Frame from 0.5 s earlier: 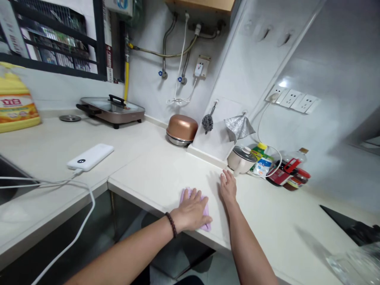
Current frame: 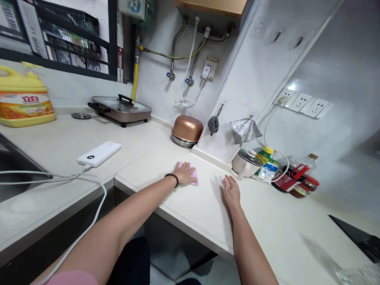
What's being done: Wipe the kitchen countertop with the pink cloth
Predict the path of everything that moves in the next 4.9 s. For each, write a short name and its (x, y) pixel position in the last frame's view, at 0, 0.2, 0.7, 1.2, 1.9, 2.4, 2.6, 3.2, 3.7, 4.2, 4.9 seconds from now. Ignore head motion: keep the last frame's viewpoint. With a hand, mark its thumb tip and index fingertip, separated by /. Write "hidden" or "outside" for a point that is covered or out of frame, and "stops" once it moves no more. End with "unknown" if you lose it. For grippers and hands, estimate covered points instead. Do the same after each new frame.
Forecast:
pink cloth: (188, 173) (187, 166) (184, 163) (170, 175) (166, 156) (163, 147) (165, 150) (188, 165) (152, 161) (164, 184) (196, 180)
left hand: (198, 180)/(195, 170) (196, 172)/(193, 163) (193, 167)/(191, 161) (177, 180)/(178, 170) (173, 159)/(172, 152) (171, 149)/(169, 144) (173, 150)/(171, 146) (196, 169)/(195, 162) (162, 163)/(158, 156) (173, 190)/(173, 177) (206, 186)/(203, 176)

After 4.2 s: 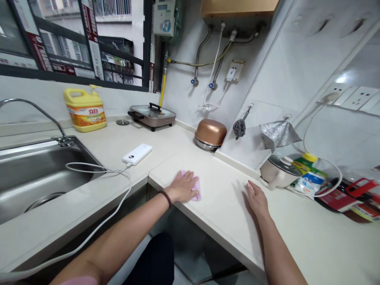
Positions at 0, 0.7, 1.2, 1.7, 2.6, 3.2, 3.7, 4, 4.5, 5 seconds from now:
pink cloth: (190, 185) (221, 185) (214, 178) (216, 182) (260, 241) (202, 208) (248, 220) (305, 245) (321, 260) (321, 260)
left hand: (199, 192)/(198, 179) (232, 193)/(228, 181) (226, 184)/(224, 178) (212, 150)/(211, 157) (211, 151)/(211, 159) (211, 149)/(211, 158) (212, 153)/(211, 162) (213, 155)/(211, 163) (213, 157)/(209, 165) (215, 159)/(212, 167)
right hand: (248, 185)/(247, 182) (251, 188)/(251, 184) (248, 186)/(248, 182) (232, 186)/(234, 176) (256, 244)/(249, 221) (190, 214)/(189, 194) (242, 223)/(239, 206) (297, 240)/(296, 230) outside (371, 256)/outside

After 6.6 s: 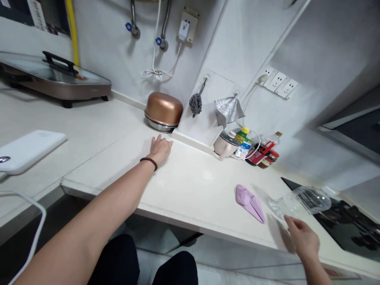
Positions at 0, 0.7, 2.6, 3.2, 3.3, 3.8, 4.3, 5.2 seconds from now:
pink cloth: (249, 203) (239, 176) hidden (221, 167) (222, 168) (177, 161) (210, 175) (192, 181)
left hand: (171, 143)/(170, 147) (174, 142)/(173, 144) (163, 131)/(165, 128) (164, 130)/(167, 139) (165, 130)/(167, 140) (169, 134)/(170, 142) stops

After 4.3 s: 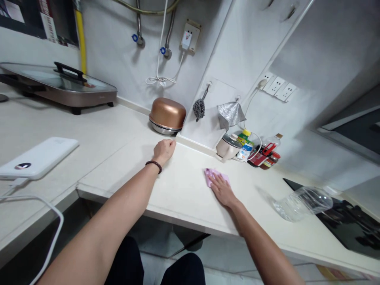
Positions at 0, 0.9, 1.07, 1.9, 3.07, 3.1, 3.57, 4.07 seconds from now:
pink cloth: (216, 178) (199, 184) (177, 181) (253, 216) (230, 167) (229, 166) (219, 163) (257, 181)
left hand: (175, 141)/(174, 149) (176, 141)/(176, 148) (174, 140)/(174, 148) (177, 145)/(175, 154) (187, 151)/(181, 159) (187, 151)/(181, 159) (183, 151)/(178, 159) (183, 151)/(178, 159)
right hand: (212, 185)/(208, 176) (193, 194)/(190, 183) (168, 193)/(165, 180) (250, 223)/(244, 209) (225, 166)/(225, 162) (224, 165)/(223, 162) (215, 166)/(214, 161) (250, 179)/(249, 175)

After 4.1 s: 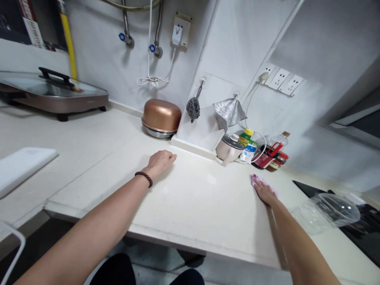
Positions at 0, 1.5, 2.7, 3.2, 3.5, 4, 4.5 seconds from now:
pink cloth: (262, 185) (258, 214) (228, 209) (274, 233) (238, 223) (205, 172) (193, 165)
right hand: (255, 183)/(253, 178) (255, 226)/(248, 211) (227, 226)/(219, 209) (274, 251)/(264, 232) (238, 244)/(228, 224) (200, 177)/(198, 170) (186, 169)/(185, 163)

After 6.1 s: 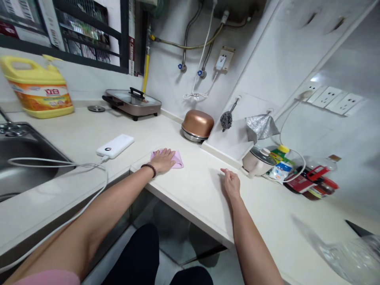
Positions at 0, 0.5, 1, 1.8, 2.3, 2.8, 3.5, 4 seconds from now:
pink cloth: (168, 159) (168, 155) (176, 146) (173, 140) (192, 152) (177, 150) (175, 179) (148, 156)
left hand: (175, 161)/(175, 153) (175, 157)/(174, 151) (183, 148)/(181, 143) (179, 141)/(177, 137) (198, 154)/(197, 149) (183, 152)/(182, 147) (183, 184)/(185, 172) (156, 158)/(155, 150)
right hand: (227, 170)/(221, 170) (220, 170)/(214, 172) (216, 168)/(211, 170) (218, 170)/(212, 173) (218, 167)/(213, 168) (223, 170)/(217, 171) (219, 170)/(214, 172) (220, 170)/(214, 172)

